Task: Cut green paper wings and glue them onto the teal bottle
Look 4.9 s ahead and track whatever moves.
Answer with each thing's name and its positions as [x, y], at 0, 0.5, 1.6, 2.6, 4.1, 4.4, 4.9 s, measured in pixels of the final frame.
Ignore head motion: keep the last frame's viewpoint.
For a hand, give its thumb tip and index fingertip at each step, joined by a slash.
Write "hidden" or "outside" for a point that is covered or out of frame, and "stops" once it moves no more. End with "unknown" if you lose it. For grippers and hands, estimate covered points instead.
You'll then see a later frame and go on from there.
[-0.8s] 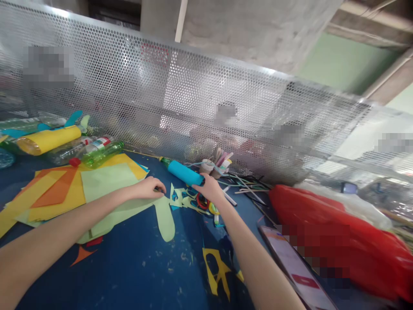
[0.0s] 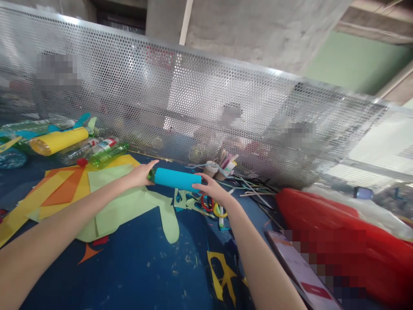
teal paper-wrapped bottle: [176, 179] [170, 172] [169, 178] stops
left hand: [156, 183]/[160, 160] [152, 179]/[157, 163] [180, 195]/[179, 198] [173, 208]/[171, 209] [171, 205]/[173, 208] [174, 207]/[172, 208] [175, 208]/[172, 209]
right hand: [192, 184]/[193, 175] [203, 180]/[202, 176] [184, 196]/[184, 194] [179, 210]/[179, 211] stops

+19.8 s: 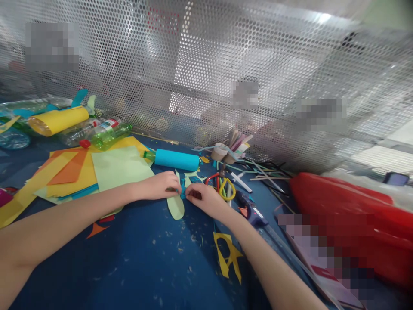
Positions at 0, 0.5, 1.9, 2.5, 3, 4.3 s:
small teal paper piece: [183, 191] [183, 192] [187, 186] [185, 180] stops
left hand: [180, 194]/[179, 196] [181, 193]/[178, 196] [186, 184]/[186, 185] [188, 176]/[187, 176] [185, 176]/[184, 175] [185, 178]/[186, 179]
right hand: [189, 197]/[185, 196] [188, 196]/[186, 196] [190, 182]/[190, 179] [193, 180]/[191, 177] [193, 181]/[190, 178] [190, 183]/[186, 181]

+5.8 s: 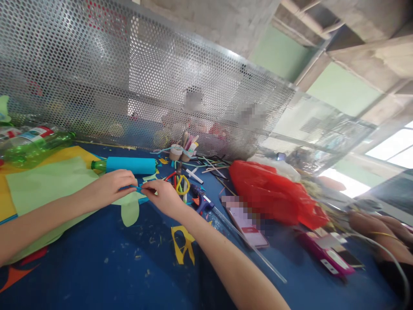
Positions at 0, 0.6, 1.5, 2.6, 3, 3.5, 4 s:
small teal paper piece: [139, 189] [140, 187] [140, 187] [139, 186] [139, 183] [137, 197] [138, 197]
left hand: [137, 189]/[138, 190] [139, 187]/[137, 190] [137, 185]/[137, 184] [136, 182]/[142, 181] [135, 182]/[140, 179] [132, 193]/[139, 190] [132, 193]/[138, 191]

